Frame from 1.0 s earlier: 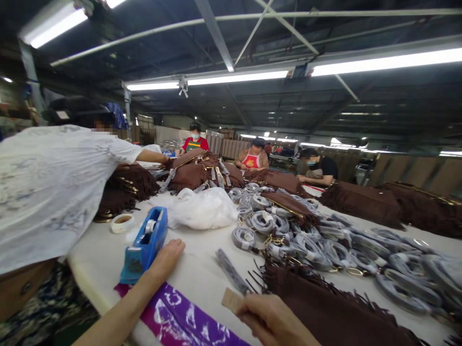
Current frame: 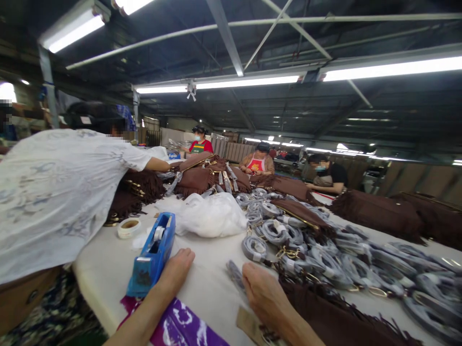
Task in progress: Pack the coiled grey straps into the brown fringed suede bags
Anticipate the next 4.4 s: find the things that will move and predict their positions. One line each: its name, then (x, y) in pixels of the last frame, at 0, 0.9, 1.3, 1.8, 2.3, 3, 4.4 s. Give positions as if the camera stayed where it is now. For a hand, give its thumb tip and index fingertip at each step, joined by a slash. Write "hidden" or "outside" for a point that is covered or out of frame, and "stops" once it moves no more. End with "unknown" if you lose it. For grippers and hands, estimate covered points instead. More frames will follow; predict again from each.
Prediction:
brown fringed suede bag: (346, 319) (346, 319) (346, 319) outside outside outside outside
left hand: (183, 261)/(192, 264) outside unknown

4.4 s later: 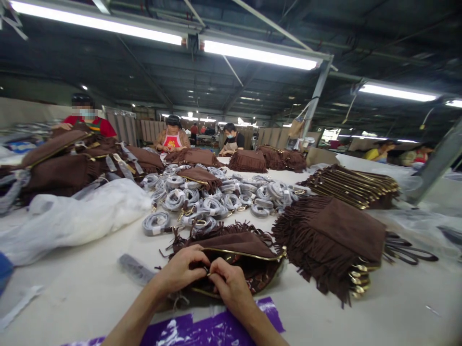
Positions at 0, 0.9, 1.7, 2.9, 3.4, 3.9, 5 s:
brown fringed suede bag: (231, 259) (229, 256) (236, 256) (239, 262) (242, 259) stops
coiled grey strap: (157, 224) (154, 223) hidden hidden (174, 268) (174, 267) (170, 270)
left hand: (202, 271)/(209, 274) (162, 232)/(172, 232) (185, 244)/(185, 253) (207, 253)/(205, 259) (219, 267)/(216, 273) (218, 268)/(215, 274) (210, 264)/(207, 272)
right hand: (213, 277)/(211, 281) (203, 256)/(205, 267) (198, 257)/(201, 269) (220, 244)/(216, 247) (236, 233)/(224, 232) (218, 244)/(214, 252) (214, 256)/(213, 265)

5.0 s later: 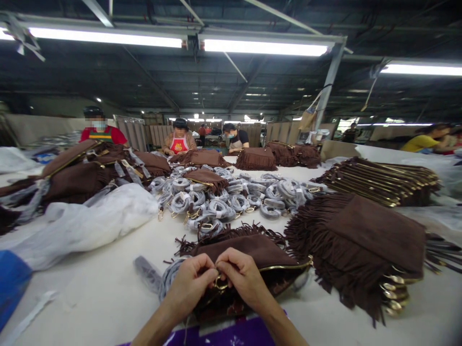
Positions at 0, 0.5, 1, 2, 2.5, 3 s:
brown fringed suede bag: (249, 269) (249, 269) (243, 271) (246, 273) (240, 273) (242, 273)
coiled grey strap: (174, 279) (175, 279) (184, 283) outside outside (256, 291)
left hand: (215, 273)/(212, 282) (214, 274)/(210, 283) (193, 273)/(194, 259) (209, 288)/(220, 282) (211, 307)/(223, 305) (223, 289)/(226, 301)
right hand: (219, 264)/(219, 274) (221, 268)/(224, 280) (231, 276)/(227, 286) outside/(262, 311) outside/(274, 334) (263, 260)/(255, 252)

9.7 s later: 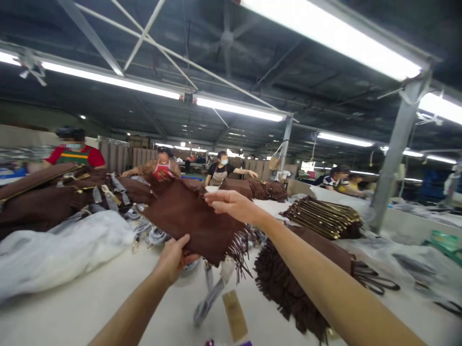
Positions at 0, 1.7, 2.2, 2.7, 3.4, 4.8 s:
brown fringed suede bag: (193, 221) (185, 294) (185, 289) stops
left hand: (190, 237)/(190, 234) (119, 334)/(133, 330) (18, 335)/(44, 326) outside outside (222, 344)/outside
right hand: (211, 208)/(201, 199) (229, 329)/(224, 331) unknown

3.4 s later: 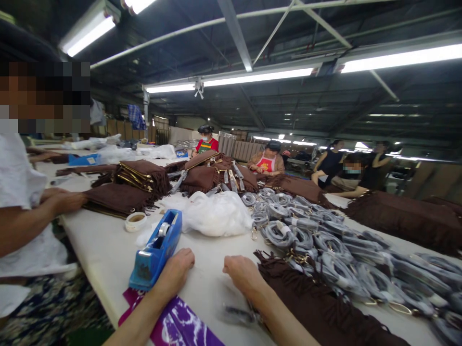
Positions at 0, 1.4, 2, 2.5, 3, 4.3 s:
brown fringed suede bag: (321, 308) (321, 308) (342, 337) (342, 343) (323, 329) (312, 317)
left hand: (188, 263)/(192, 270) outside (294, 293)/(294, 305) outside outside outside
right hand: (226, 267)/(224, 271) outside outside outside outside outside

